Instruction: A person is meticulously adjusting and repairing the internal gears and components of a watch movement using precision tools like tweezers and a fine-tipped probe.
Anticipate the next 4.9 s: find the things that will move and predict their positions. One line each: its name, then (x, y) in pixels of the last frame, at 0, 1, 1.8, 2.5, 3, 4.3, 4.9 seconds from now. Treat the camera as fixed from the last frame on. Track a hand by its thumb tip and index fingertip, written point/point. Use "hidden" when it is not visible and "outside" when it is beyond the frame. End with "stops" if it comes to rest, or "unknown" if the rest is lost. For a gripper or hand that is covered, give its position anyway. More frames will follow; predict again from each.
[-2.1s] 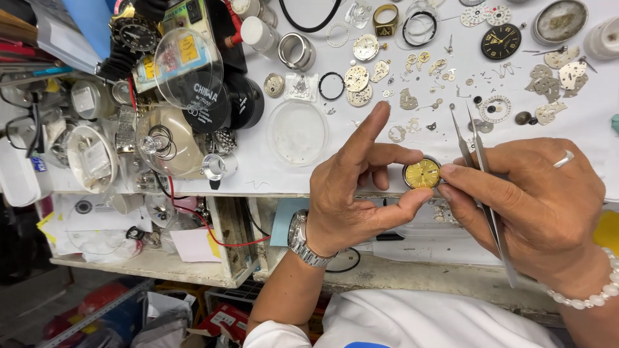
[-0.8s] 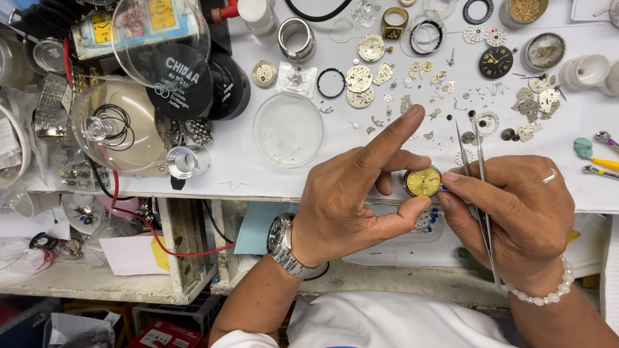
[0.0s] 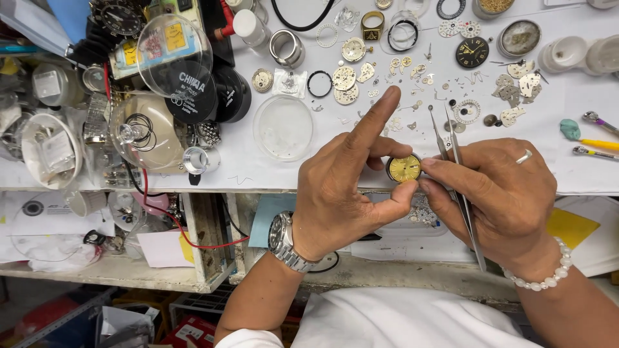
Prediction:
gold watch dial: (404, 169) (407, 168) (407, 167) (406, 166) (409, 166) (403, 228) (431, 241)
steel tweezers: (461, 193) (465, 193) (499, 249) (496, 247) (490, 248) (526, 252) (509, 266)
left hand: (408, 171)/(390, 107) (420, 180)/(381, 112) (422, 183)/(383, 107) (422, 182)/(384, 110) (426, 188)/(381, 106) (419, 241)/(364, 192) (441, 253)/(402, 225)
right hand: (426, 176)/(428, 163) (430, 176)/(436, 163) (463, 215)/(468, 211) (462, 217)/(463, 210) (456, 211)/(458, 211) (486, 250)/(489, 224) (456, 242)/(468, 230)

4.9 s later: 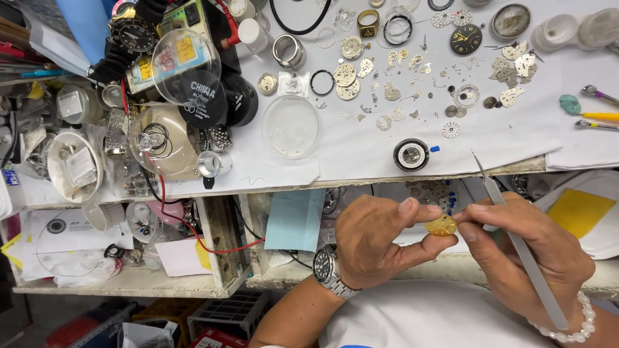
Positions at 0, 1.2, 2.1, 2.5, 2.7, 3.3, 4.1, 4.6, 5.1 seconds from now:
gold watch dial: (441, 225) (499, 141) stops
steel tweezers: (519, 242) (532, 177) (530, 184) (530, 183) (529, 184) (581, 230) (595, 167) (595, 213) (590, 257)
left hand: (451, 233)/(409, 204) (407, 152)/(380, 115) (410, 152)/(387, 109) (410, 156)/(378, 114) (432, 166)/(373, 109) (435, 177)/(377, 99) (427, 175)/(371, 102) (420, 172)/(372, 90) (420, 170)/(371, 90)
right hand: (465, 224)/(476, 210) (493, 176)/(496, 151) (476, 168)/(484, 161) (480, 168)/(487, 161) (482, 169)/(488, 161) (554, 210)/(574, 196) (580, 178)/(572, 153) (573, 182)/(568, 157) (560, 189)/(535, 156)

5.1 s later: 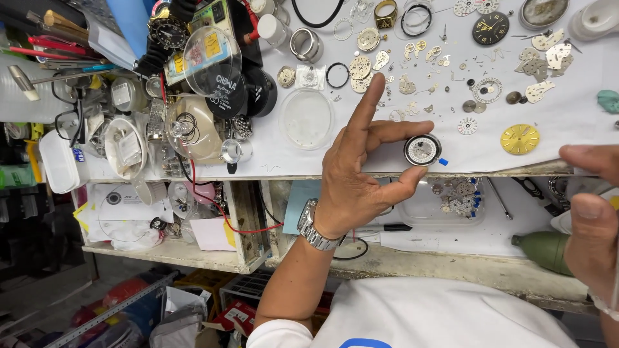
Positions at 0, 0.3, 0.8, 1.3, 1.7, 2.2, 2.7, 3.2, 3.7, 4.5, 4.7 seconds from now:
gold watch dial: (519, 139) (519, 139) (519, 139) (519, 139) (519, 139) (519, 139) (519, 139) (519, 139) (521, 139) (437, 153) (431, 151)
steel tweezers: (615, 271) (553, 241) (510, 238) (505, 243) (500, 242) (500, 242) (504, 243) (581, 239) (578, 161) (488, 164) (480, 161)
left hand: (425, 165)/(374, 84) (432, 168)/(375, 83) (428, 164)/(371, 84) (428, 163)/(372, 90) (428, 164)/(373, 90) (427, 163)/(374, 90) (428, 164)/(375, 91) (432, 165)/(372, 93) (435, 175)/(370, 91) (430, 172)/(368, 94) (418, 178)/(360, 93)
right hand: (586, 194)/(567, 157) (522, 219)/(515, 187) (461, 198)/(456, 185) (453, 197)/(447, 182) (449, 194)/(444, 182) (448, 193)/(444, 181) (449, 194)/(445, 181) (537, 200)/(555, 187) (518, 151)/(536, 127) (423, 166)/(458, 136) (417, 162)/(441, 131)

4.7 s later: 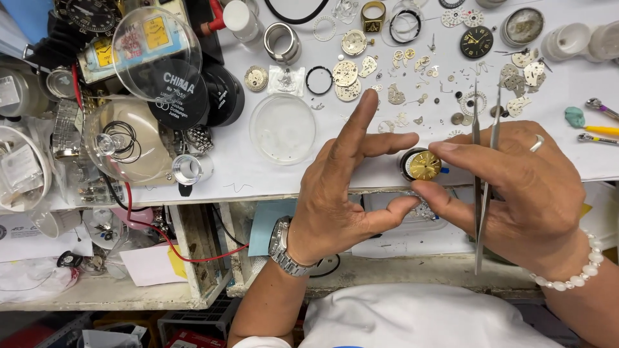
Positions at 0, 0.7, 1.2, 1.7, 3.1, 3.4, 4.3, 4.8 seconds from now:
steel tweezers: (485, 178) (470, 176) (470, 177) (468, 178) (502, 184) stops
left hand: (420, 197)/(367, 105) (414, 194)/(368, 106) (415, 195)/(372, 108) (408, 194)/(372, 108) (426, 178)/(380, 99) (428, 180)/(383, 100) (428, 176)/(386, 102) (432, 177)/(386, 101)
right hand: (412, 178)/(445, 147) (409, 178)/(437, 149) (408, 176)/(437, 148) (404, 180)/(437, 151) (446, 174)/(470, 158) (445, 171)/(465, 160) (446, 171)/(463, 159) (441, 174)/(465, 156)

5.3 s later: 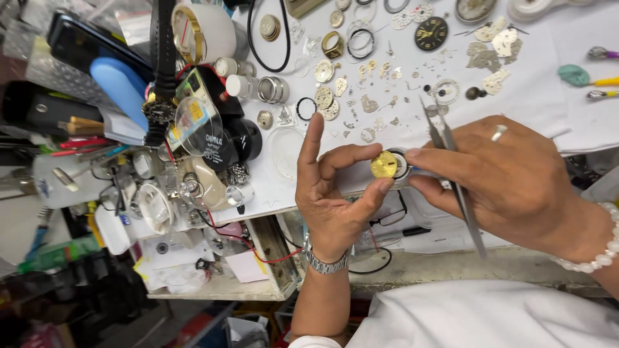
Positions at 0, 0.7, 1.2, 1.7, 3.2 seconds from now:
gold watch dial: (384, 164) (394, 168) (396, 169) (396, 167) (390, 166)
watch movement with black ring and blue stem: (396, 164) (407, 170) (409, 170) (409, 168) (392, 167)
steel tweezers: (455, 176) (440, 171) (444, 173) stops
left hand: (388, 179)/(314, 121) (398, 182)/(324, 123) (400, 182)/(327, 124) (401, 181)/(332, 123) (395, 176)/(327, 125)
right hand: (412, 172)/(417, 154) (394, 168)/(415, 146) (395, 170)/(417, 145) (396, 169)/(418, 144) (395, 181)/(409, 148)

